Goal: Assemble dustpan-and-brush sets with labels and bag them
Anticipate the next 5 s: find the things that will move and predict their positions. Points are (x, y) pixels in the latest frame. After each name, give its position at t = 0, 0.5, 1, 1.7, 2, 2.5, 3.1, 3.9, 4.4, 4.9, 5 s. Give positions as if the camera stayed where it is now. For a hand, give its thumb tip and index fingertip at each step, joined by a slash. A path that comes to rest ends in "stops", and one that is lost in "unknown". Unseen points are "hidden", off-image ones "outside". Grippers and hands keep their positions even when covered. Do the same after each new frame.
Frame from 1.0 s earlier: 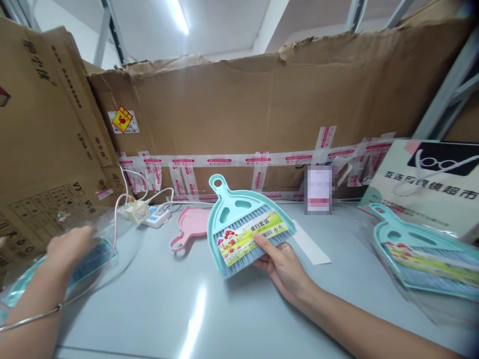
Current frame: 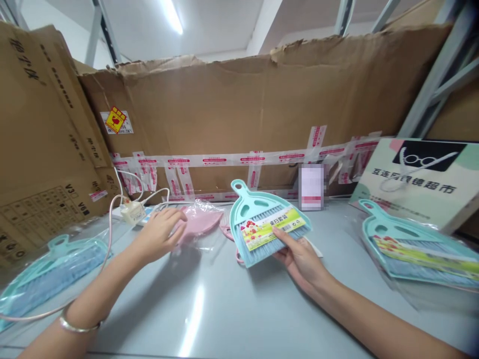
teal dustpan and brush set with label: (265, 223) (248, 256) (249, 250) (257, 229) (249, 230) (242, 228) (244, 234) (239, 226) (241, 218) (245, 212) (244, 212)
clear plastic bag: (196, 223) (205, 217) (215, 207) (242, 208) (239, 209) (238, 214) (242, 222) (239, 222) (241, 226) stops
left hand: (185, 227)/(188, 226) (190, 217)/(190, 221) (216, 238)/(227, 232) (216, 224)/(213, 213) (239, 243)/(230, 227) (229, 241)/(227, 223) (228, 237)/(226, 228) (224, 242)/(228, 230) (228, 242)/(225, 229) (215, 260)/(215, 204) (211, 269)/(213, 201)
right hand: (272, 228)/(269, 220) (257, 248)/(252, 246) (256, 248)/(250, 246) (263, 236)/(262, 226) (258, 237)/(254, 232) (268, 229)/(272, 225) (263, 233)/(256, 229) (263, 245)/(252, 228) (261, 237)/(260, 236) (265, 236)/(264, 232) (265, 236)/(264, 233)

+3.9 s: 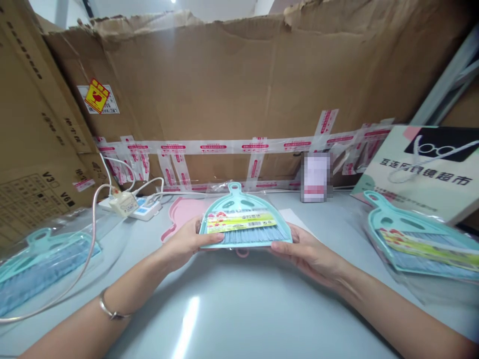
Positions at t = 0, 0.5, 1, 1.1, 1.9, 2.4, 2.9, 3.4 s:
teal dustpan and brush set with label: (242, 220) (244, 211) (247, 204) (246, 205) (247, 204) (246, 203) (245, 203) (243, 213)
left hand: (226, 238)/(229, 224) (230, 238)/(225, 223) (216, 260)/(215, 196) (211, 269)/(212, 193) (228, 258)/(219, 198) (218, 232)/(225, 221) (216, 230)/(222, 225) (233, 236)/(193, 192)
right hand: (270, 242)/(256, 222) (267, 232)/(265, 230) (270, 231)/(268, 226) (270, 231)/(269, 227) (271, 230)/(267, 226) (273, 232)/(265, 226) (274, 237)/(271, 230) (263, 240)/(302, 196)

